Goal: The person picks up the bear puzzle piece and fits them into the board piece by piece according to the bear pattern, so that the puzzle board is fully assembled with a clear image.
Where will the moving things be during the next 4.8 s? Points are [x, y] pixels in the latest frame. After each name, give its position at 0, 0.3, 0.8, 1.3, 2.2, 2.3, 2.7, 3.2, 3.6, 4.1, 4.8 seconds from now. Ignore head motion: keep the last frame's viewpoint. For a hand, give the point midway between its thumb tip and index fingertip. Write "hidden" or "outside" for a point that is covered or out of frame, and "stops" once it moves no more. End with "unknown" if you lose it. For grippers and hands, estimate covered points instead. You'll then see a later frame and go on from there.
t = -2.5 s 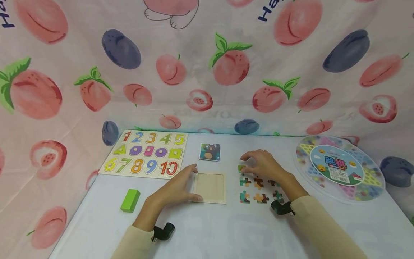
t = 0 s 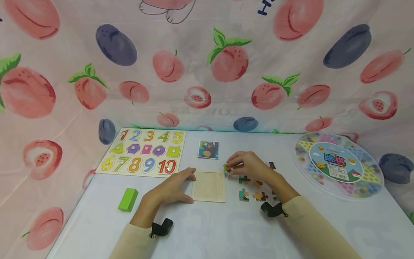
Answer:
green corner puzzle piece: [227, 169] [218, 170] [206, 176] [204, 177] [199, 176] stops
right hand: [229, 170] [219, 171] [207, 177] [205, 178] [201, 177] [201, 177] [202, 176] [204, 174] [219, 164] [250, 155] [257, 167]

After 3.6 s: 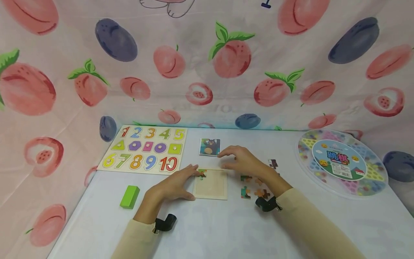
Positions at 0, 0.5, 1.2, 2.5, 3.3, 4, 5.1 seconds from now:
bear face puzzle piece: [258, 166] [258, 166] [257, 165] [257, 164] [251, 160] [228, 166] [209, 173]
right hand: [221, 161] [252, 153] [259, 165] [259, 164] [252, 161] [229, 166] [211, 174]

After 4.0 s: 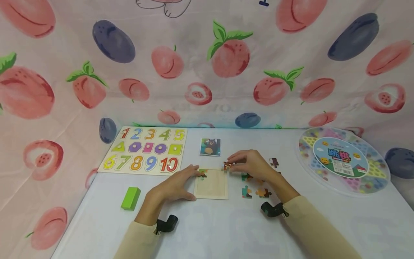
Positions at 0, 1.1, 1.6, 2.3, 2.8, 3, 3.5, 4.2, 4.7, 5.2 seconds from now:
bear face puzzle piece: [228, 166] [209, 173] [209, 174] [209, 173] [209, 174] stops
right hand: [229, 166] [212, 174] [212, 175] [212, 175] [212, 175] [213, 175] [214, 174] [252, 156] [274, 154] [273, 161]

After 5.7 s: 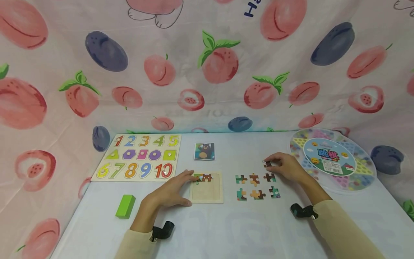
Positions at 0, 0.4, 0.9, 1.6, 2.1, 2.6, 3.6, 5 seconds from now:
dark corner puzzle piece: [267, 164] [267, 164] [264, 160] [243, 160] [222, 169] [216, 176] stops
right hand: [267, 164] [266, 164] [263, 160] [242, 161] [222, 170] [215, 176] [213, 180] [215, 180]

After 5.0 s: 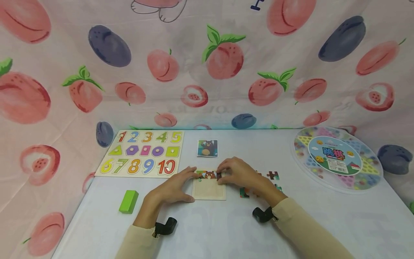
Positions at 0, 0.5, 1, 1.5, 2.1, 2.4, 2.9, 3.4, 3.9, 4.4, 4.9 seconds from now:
teal edge puzzle piece: [243, 177] [243, 177] [243, 177] [243, 177] [243, 177] [243, 177] [243, 176] [240, 172] [231, 174] [217, 180] [204, 183]
right hand: [218, 177] [235, 164] [248, 169] [246, 175] [245, 176] [244, 176] [244, 175] [242, 172] [233, 174] [219, 180] [207, 183]

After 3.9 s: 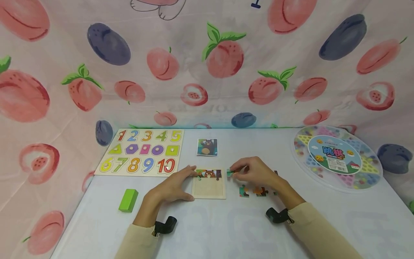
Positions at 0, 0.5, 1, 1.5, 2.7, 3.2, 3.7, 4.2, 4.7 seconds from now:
teal edge puzzle piece: [231, 173] [217, 179] [204, 182] [199, 182] stops
right hand: [233, 173] [219, 179] [207, 183] [201, 184] [202, 183] [217, 171] [247, 166] [257, 174] [256, 177]

